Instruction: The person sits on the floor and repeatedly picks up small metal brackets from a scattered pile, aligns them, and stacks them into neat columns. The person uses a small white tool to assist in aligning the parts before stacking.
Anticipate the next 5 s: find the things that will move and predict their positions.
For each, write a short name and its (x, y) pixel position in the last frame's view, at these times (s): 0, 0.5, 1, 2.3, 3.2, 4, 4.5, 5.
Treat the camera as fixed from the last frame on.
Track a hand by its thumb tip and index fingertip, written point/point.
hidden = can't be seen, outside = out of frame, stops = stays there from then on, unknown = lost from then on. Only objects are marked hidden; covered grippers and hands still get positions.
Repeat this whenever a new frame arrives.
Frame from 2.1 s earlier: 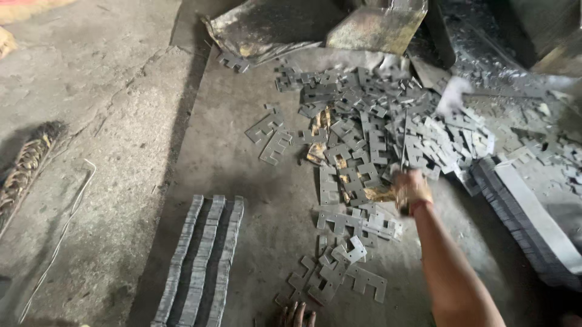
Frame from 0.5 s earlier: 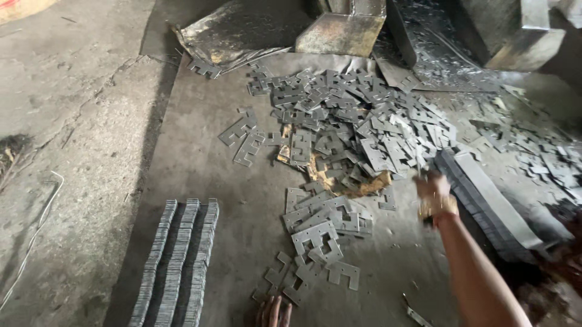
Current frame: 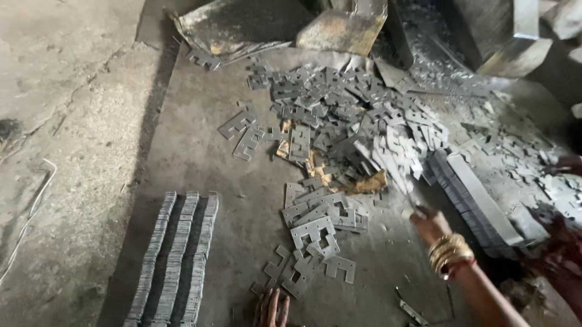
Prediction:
bent wire tongs: (402, 183) (439, 172) (443, 222) outside (383, 186) (372, 282) (385, 191) (378, 213)
left hand: (290, 307)/(288, 294) (304, 316)/(291, 291) (309, 320)/(294, 288) (311, 324)/(295, 290) (305, 325)/(288, 291) outside/(289, 290) outside/(290, 298) outside/(291, 296)
right hand: (412, 217)/(418, 206) (440, 203)/(447, 196) (441, 273)/(449, 263) outside (386, 226)/(387, 209) outside/(404, 314) (384, 225)/(391, 213) (374, 266)/(386, 245)

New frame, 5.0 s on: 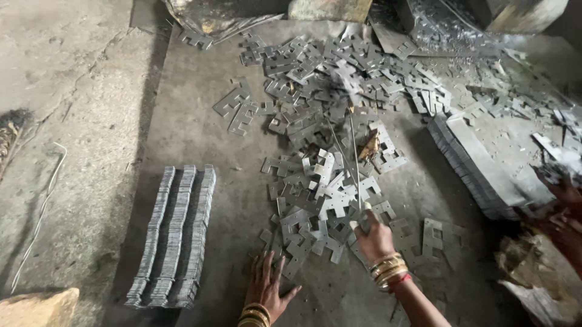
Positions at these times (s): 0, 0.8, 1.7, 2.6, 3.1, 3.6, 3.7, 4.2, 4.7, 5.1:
bent wire tongs: (354, 171) (350, 244) (332, 247) stops
small bunch of notched metal plates: hidden (421, 304) (421, 304) (421, 304) (421, 304) (421, 304) (421, 304) (412, 307) (413, 293) (342, 313)
left hand: (299, 288)/(282, 253) (300, 292)/(277, 250) (346, 300)/(338, 279) (351, 317)/(344, 303) outside/(373, 313) outside/(374, 319) outside/(368, 320) outside/(360, 324) (371, 312)/(369, 306) (347, 303)/(337, 287)
right hand: (356, 223)/(367, 205) outside/(377, 302) (433, 283)/(422, 260) (421, 269)/(416, 253) (429, 280)/(428, 268) (418, 291)/(425, 271) (417, 291)/(425, 269) (416, 294)/(423, 275) (401, 293)/(401, 284) (400, 295)/(398, 283)

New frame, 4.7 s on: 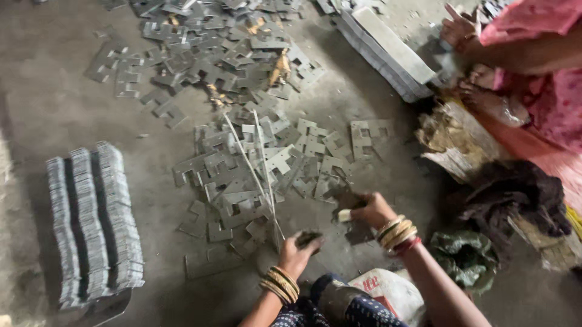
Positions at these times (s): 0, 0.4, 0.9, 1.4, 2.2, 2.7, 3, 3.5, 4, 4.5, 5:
small bunch of notched metal plates: (353, 213) (292, 250) (118, 274) hidden hidden hidden hidden hidden hidden hidden hidden
E-shaped metal plate: hidden hidden hidden hidden hidden hidden (359, 205) (347, 202) (309, 222) (309, 224) (326, 218)
E-shaped metal plate: hidden hidden hidden hidden hidden hidden hidden hidden (337, 163) (343, 169) (357, 220)
left hand: (320, 240)/(319, 234) (298, 237)/(288, 225) (143, 276)/(125, 257) outside (252, 268)/(252, 243) (340, 248)/(330, 233) (345, 230)/(333, 217) (357, 208)/(344, 204) (307, 225)/(303, 227) (304, 216)/(296, 225) (311, 199)/(306, 206)

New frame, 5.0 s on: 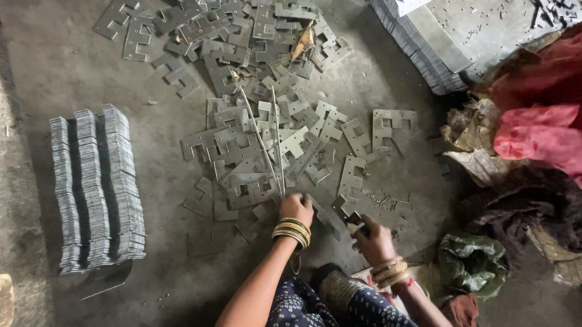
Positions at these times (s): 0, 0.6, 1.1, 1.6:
E-shaped metal plate: (354, 223) (342, 229) (340, 225) (358, 208)
right hand: (358, 228)/(359, 215) (350, 247)/(352, 230) (354, 246)/(353, 235) (365, 246)/(365, 236)

